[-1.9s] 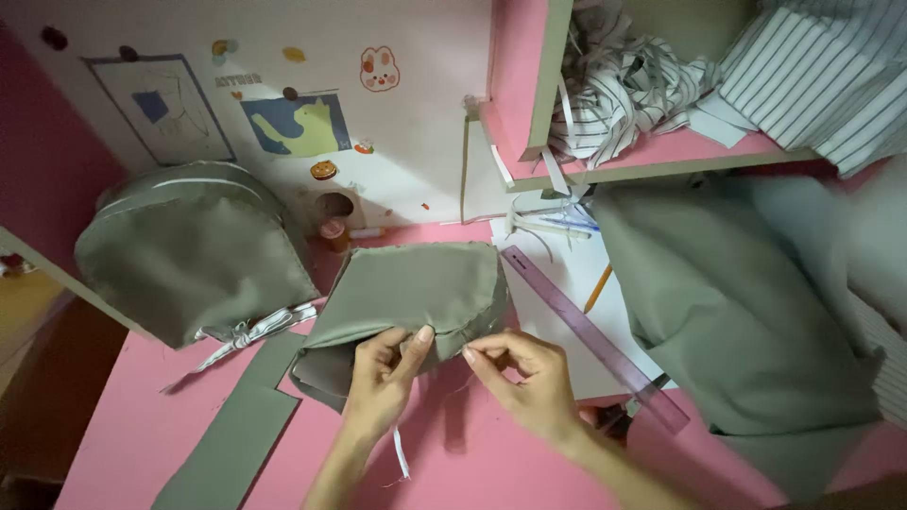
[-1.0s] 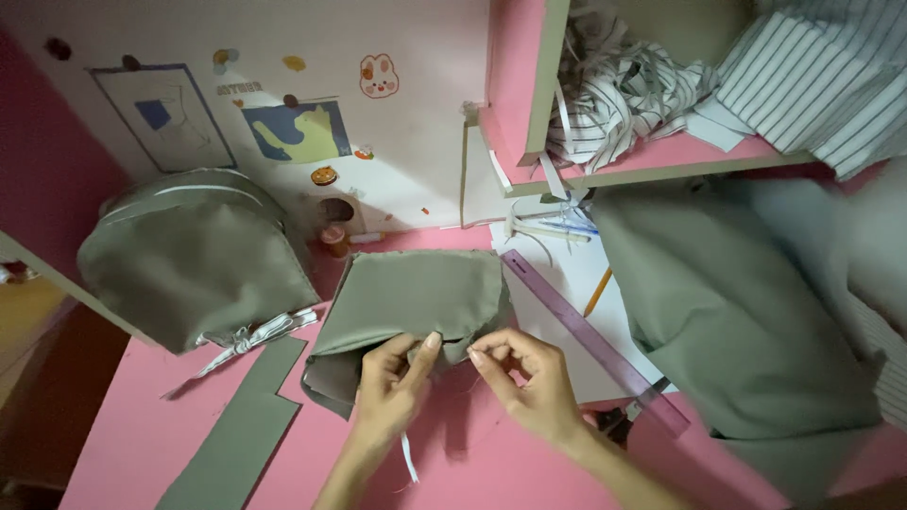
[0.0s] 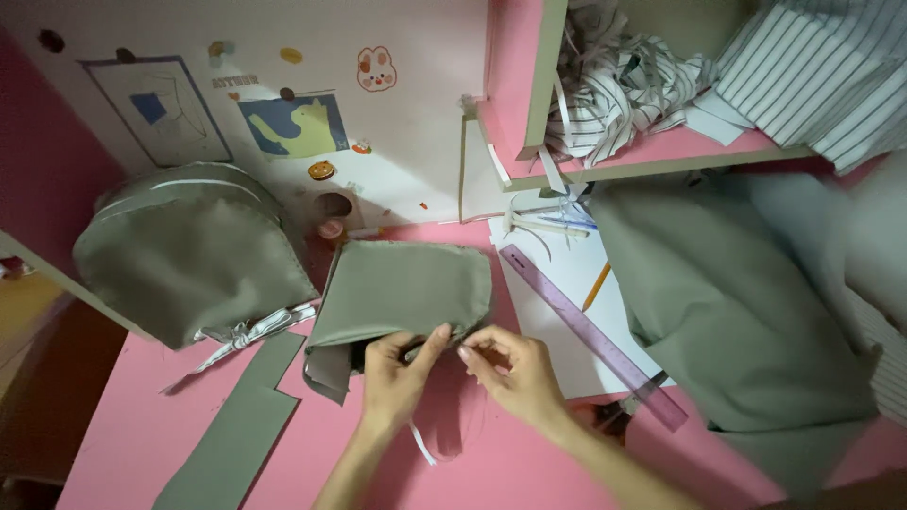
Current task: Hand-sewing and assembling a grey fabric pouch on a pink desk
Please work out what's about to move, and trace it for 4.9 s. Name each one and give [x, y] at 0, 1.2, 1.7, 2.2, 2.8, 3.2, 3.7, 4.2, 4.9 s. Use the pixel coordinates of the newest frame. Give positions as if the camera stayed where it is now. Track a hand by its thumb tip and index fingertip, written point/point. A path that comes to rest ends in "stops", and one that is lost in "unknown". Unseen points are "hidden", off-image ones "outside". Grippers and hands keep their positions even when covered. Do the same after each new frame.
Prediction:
sewing needle with thread: [456, 348] [468, 338] [466, 339] [521, 298] [663, 226] hidden hidden hidden [453, 327]
left hand: [447, 330]/[438, 361] [468, 331]/[448, 365] [457, 339]/[430, 371] [461, 343]/[437, 373] [457, 342]/[459, 355] [456, 342]/[420, 369] [447, 336]/[417, 363] [443, 348]/[438, 335] [436, 331]/[421, 361]
right hand: [463, 354]/[465, 354] [474, 338]/[467, 340] [476, 337]/[475, 338] [536, 289]/[546, 289] [711, 151]/[723, 147] outside [906, 338]/outside [767, 340]/[755, 329] [474, 320]/[460, 323]

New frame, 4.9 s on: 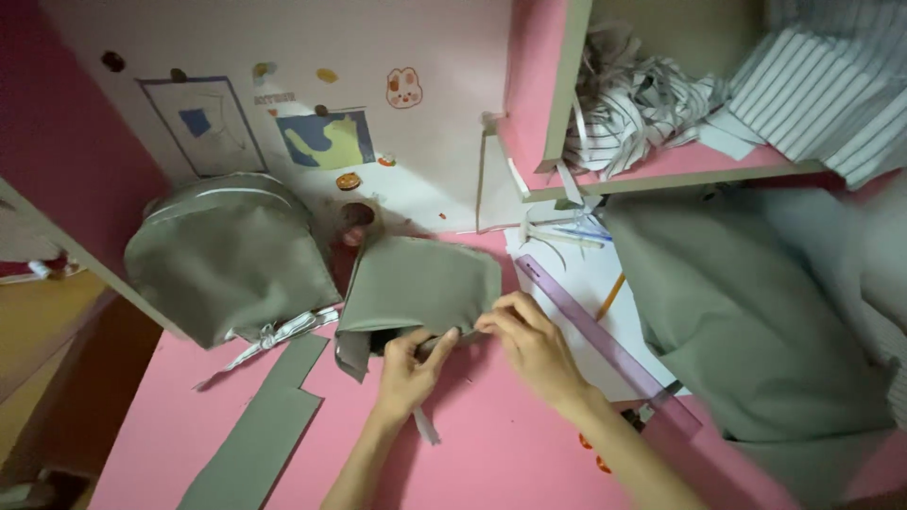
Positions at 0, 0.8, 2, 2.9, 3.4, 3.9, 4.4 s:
right hand: [494, 324]/[480, 327] [486, 321]/[482, 331] [469, 313]/[475, 335] [474, 313]/[470, 332] [472, 311]/[466, 324] [485, 308]/[476, 323] [473, 345]/[463, 348]

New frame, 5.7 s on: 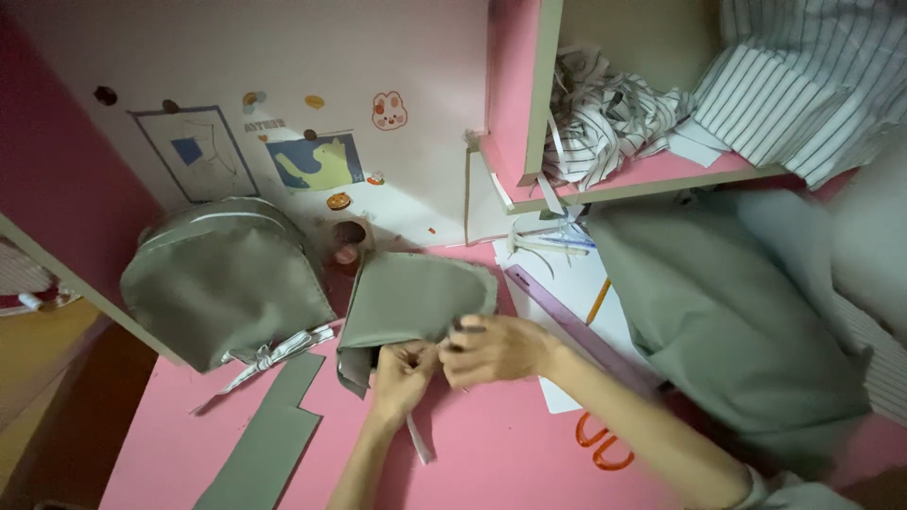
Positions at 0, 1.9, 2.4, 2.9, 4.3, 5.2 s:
grey fabric pouch being sewn: [414, 312] [409, 302] [411, 302] [419, 304] [436, 299] [427, 296]
sewing needle with thread: [441, 350] hidden hidden hidden [487, 330] [471, 331]
left hand: [438, 347]/[437, 373] [441, 335]/[438, 358] [442, 334]/[434, 360] [456, 360]/[441, 360] [466, 330]/[464, 347] [451, 315]/[458, 327]
right hand: [444, 371]/[456, 369] [483, 461]/[494, 481] unknown

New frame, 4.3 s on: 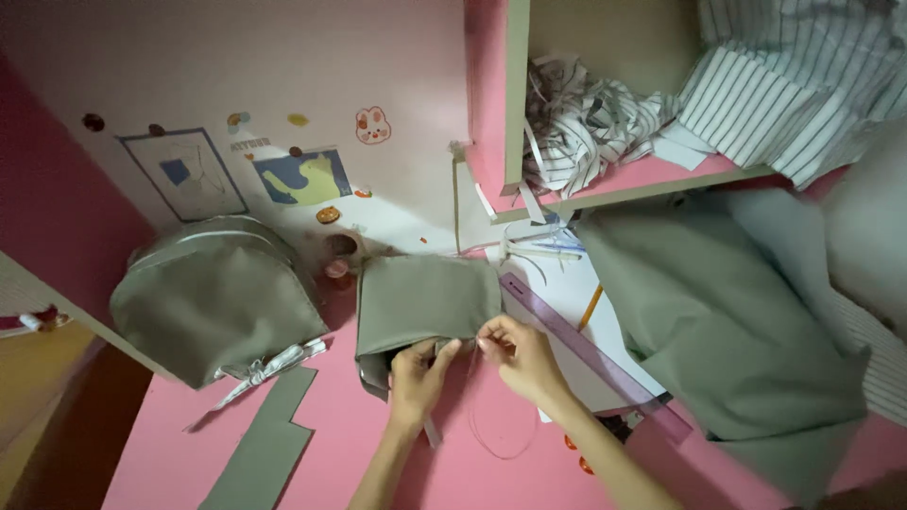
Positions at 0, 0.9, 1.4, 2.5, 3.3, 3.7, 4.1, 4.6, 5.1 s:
sewing needle with thread: [476, 341] [457, 344] [455, 348] [447, 345] [453, 347] stops
left hand: [455, 342]/[454, 360] [438, 328]/[445, 340] [438, 332]/[445, 342] [430, 331]/[439, 336] [436, 334]/[447, 339] [441, 337]/[451, 338] [447, 338]/[438, 370] [445, 335]/[433, 369] [449, 336]/[450, 362]
right hand: [481, 341]/[481, 342] [468, 348]/[465, 346] [464, 351]/[462, 354] [463, 350]/[453, 344] [462, 350]/[460, 349] [464, 352]/[462, 353] [470, 347]/[468, 349] [459, 352]/[466, 355] [463, 351]/[468, 359]

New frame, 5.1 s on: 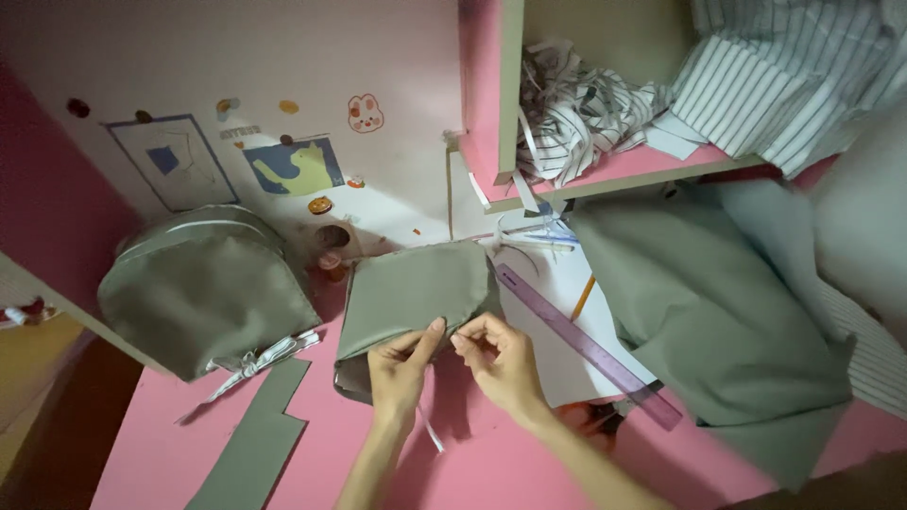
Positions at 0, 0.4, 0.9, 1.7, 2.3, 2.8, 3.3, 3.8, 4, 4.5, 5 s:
sewing needle with thread: [451, 337] [450, 335] [458, 335] [444, 349] [452, 347] [445, 343] [453, 345] [460, 358] [457, 361] [463, 352] [463, 353]
left hand: [442, 324]/[443, 349] [441, 327]/[439, 358] [450, 333]/[439, 371] [431, 338]/[438, 330] [439, 336]/[425, 370] [436, 337]/[422, 372] [447, 341]/[425, 379] [453, 360]/[430, 390] [470, 391]/[458, 366] [434, 366]/[438, 370] [442, 354]/[449, 347]
right hand: [457, 338]/[462, 346] [456, 337]/[455, 334] [473, 337]/[470, 341] [450, 355]/[456, 368] [460, 353]/[457, 360] [456, 345]/[457, 349] [457, 344]/[457, 338] [464, 358]/[465, 360] [464, 358]/[465, 362] [469, 354]/[467, 353] [467, 350]/[468, 351]

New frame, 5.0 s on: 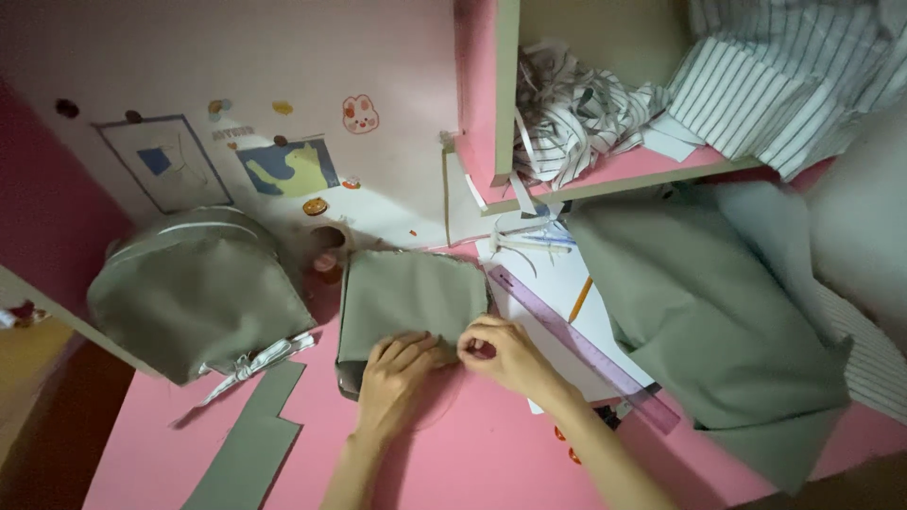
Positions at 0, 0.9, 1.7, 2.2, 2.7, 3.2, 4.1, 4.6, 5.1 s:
sewing needle with thread: [458, 356] [452, 356] [444, 347] [526, 288] [539, 297] [475, 313] hidden hidden hidden
left hand: [437, 357]/[444, 350] [421, 364]/[444, 352] [426, 352]/[431, 346] [424, 359]/[439, 350] [435, 359]/[414, 355] [377, 378]/[391, 370] [411, 352]/[399, 345] [398, 342]/[388, 346] [392, 331]/[384, 329]
right hand: [462, 353]/[463, 354] [463, 349]/[456, 351] [450, 343]/[445, 346] [563, 282]/[579, 273] [552, 269]/[559, 269] [476, 310]/[478, 316] [448, 350]/[445, 328] [470, 329]/[456, 323] [469, 331]/[469, 327]

